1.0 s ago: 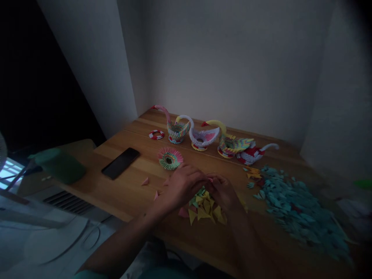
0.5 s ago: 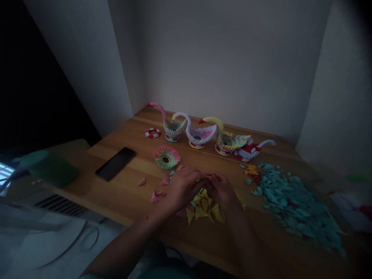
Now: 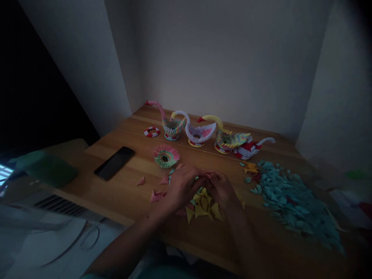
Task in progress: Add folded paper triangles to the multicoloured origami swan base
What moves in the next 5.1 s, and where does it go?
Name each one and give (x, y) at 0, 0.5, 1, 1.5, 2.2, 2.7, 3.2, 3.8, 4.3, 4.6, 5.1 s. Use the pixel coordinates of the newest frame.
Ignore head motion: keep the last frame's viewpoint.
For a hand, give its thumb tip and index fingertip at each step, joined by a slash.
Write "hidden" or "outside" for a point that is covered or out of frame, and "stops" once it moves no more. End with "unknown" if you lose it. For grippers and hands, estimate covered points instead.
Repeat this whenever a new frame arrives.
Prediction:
pink folded paper triangle: (206, 175) (205, 176) (201, 178) (197, 184) (200, 186) (215, 178) (248, 193) (264, 188) (234, 180) (217, 176) (213, 181)
left hand: (205, 178)/(206, 177) (203, 178)/(203, 179) (199, 183)/(198, 183) (195, 189)/(193, 189) (171, 182)/(170, 182) (163, 206)/(166, 180) unknown
right hand: (210, 175)/(204, 175) (207, 175)/(202, 177) (201, 179)/(197, 183) (197, 186)/(196, 190) (202, 186)/(198, 189) (218, 178)/(211, 181) (249, 190)/(243, 194) (265, 188)/(260, 191) (232, 172)/(228, 175) (221, 176)/(214, 178) (210, 182)/(207, 186)

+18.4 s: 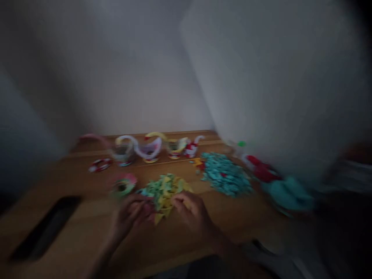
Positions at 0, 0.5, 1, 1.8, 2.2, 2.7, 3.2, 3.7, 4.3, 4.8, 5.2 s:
pink folded paper triangle: hidden (147, 185) (151, 191) (146, 192) (147, 192) (148, 191) stops
right hand: (174, 203)/(172, 207) (147, 184)/(144, 187) (152, 187)/(151, 190) (148, 190)/(148, 192) (149, 191)/(150, 193) (148, 190)/(150, 192) (147, 188)/(150, 190) (147, 188)/(152, 192) (149, 189)/(152, 195) (151, 191)/(147, 186) (149, 192)/(146, 187)

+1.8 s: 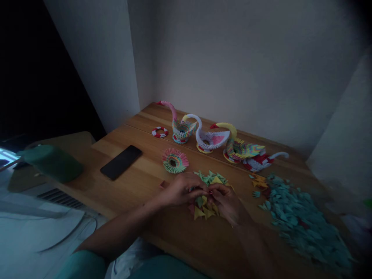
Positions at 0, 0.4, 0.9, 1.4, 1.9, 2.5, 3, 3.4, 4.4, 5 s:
pink folded paper triangle: (209, 192) (210, 192) (210, 191) (209, 189) (208, 188) (207, 189) (204, 185) stops
left hand: (210, 194)/(208, 195) (210, 194)/(209, 195) (210, 194)/(208, 194) (208, 191)/(206, 191) (205, 190)/(205, 189) (207, 191)/(207, 192) (202, 185)/(201, 187) (201, 188)/(201, 191) (199, 188)/(200, 190) (201, 187)/(202, 189)
right hand: (213, 192)/(208, 191) (213, 192)/(208, 192) (211, 190)/(207, 191) (211, 187)/(208, 189) (211, 187)/(209, 192) (211, 189)/(208, 194) (211, 191)/(208, 184) stops

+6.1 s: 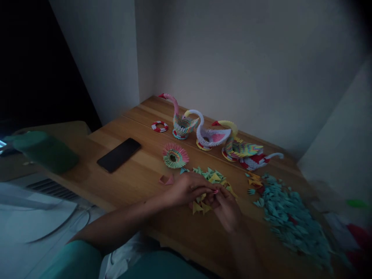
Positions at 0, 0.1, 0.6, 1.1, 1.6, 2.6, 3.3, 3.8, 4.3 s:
pink and green origami swan base: (175, 157) (175, 157) (175, 157) (175, 157) (175, 157) (175, 157) (177, 157) (207, 162) (208, 172)
pink folded paper triangle: (216, 191) (215, 191) (213, 191) (215, 191) (214, 190) (230, 195) (192, 161) (205, 169) (221, 180)
left hand: (214, 193)/(217, 193) (215, 194)/(217, 193) (210, 190)/(213, 191) (214, 194)/(212, 194) (212, 192)/(211, 191) (167, 169)/(167, 139) (174, 169)/(172, 145) (211, 180)/(205, 141) (209, 188)/(210, 154)
right hand: (216, 189)/(212, 190) (216, 189)/(211, 191) (215, 188)/(211, 190) (217, 188)/(212, 190) (216, 189)/(212, 188) (236, 197)/(228, 196) (197, 159)/(196, 159) (229, 172)/(221, 169) (227, 182)/(221, 181)

